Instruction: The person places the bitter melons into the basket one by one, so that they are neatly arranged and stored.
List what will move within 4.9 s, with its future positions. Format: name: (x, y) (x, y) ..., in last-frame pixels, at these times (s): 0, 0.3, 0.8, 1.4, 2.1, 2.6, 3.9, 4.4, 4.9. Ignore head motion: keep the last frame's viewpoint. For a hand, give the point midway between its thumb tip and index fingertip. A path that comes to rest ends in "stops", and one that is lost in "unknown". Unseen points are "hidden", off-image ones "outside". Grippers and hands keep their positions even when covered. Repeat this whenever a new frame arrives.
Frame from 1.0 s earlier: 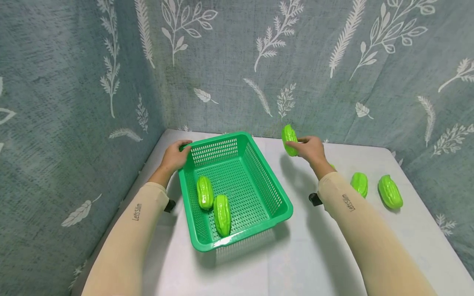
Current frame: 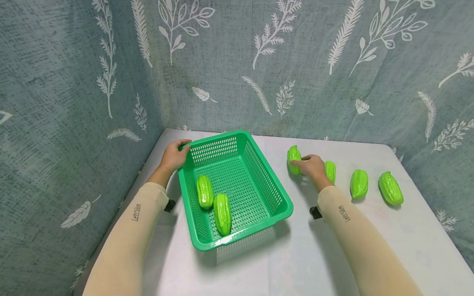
green bitter melon: (204, 192) (204, 192) (204, 192) (204, 192) (204, 192) (204, 192) (205, 191) (206, 190) (206, 175)
right hand: (291, 160) (291, 165) (292, 149) (264, 128) (229, 142) (215, 162) (197, 179) (196, 178) (196, 165)

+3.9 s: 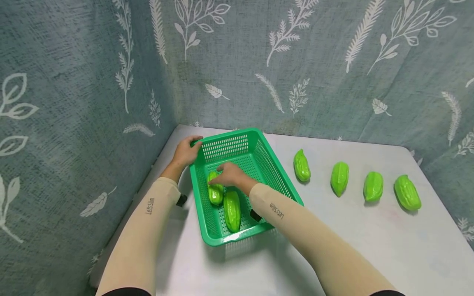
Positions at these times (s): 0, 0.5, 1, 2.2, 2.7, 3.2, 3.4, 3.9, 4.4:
green bitter melon: (216, 188) (216, 186) (216, 172) (230, 145) (267, 138) (310, 140) (327, 144) (360, 169) (368, 198)
right hand: (208, 176) (207, 175) (208, 162) (223, 133) (260, 126) (303, 128) (318, 132) (351, 156) (356, 182)

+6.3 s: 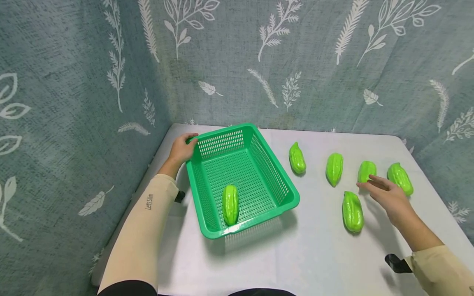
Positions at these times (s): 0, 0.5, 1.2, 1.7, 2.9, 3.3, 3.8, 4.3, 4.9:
green bitter melon: (230, 205) (230, 205) (230, 205) (230, 205) (230, 205) (230, 205) (230, 205) (227, 193) (225, 160)
right hand: (356, 179) (344, 146) (284, 124) (233, 138) (216, 184) (218, 189) (219, 192) (215, 179) (218, 143)

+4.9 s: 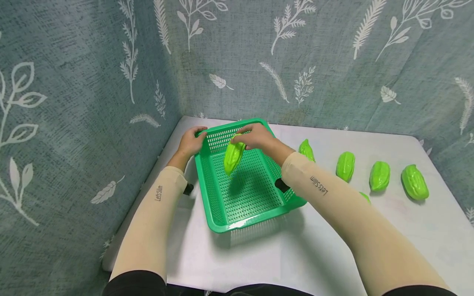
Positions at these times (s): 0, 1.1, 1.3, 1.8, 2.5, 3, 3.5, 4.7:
green bitter melon: (234, 155) (304, 130) (317, 135) (365, 164) (400, 207) (404, 222) (401, 224) (400, 223)
right hand: (228, 138) (302, 114) (315, 118) (357, 144) (383, 186) (387, 201) (384, 201) unknown

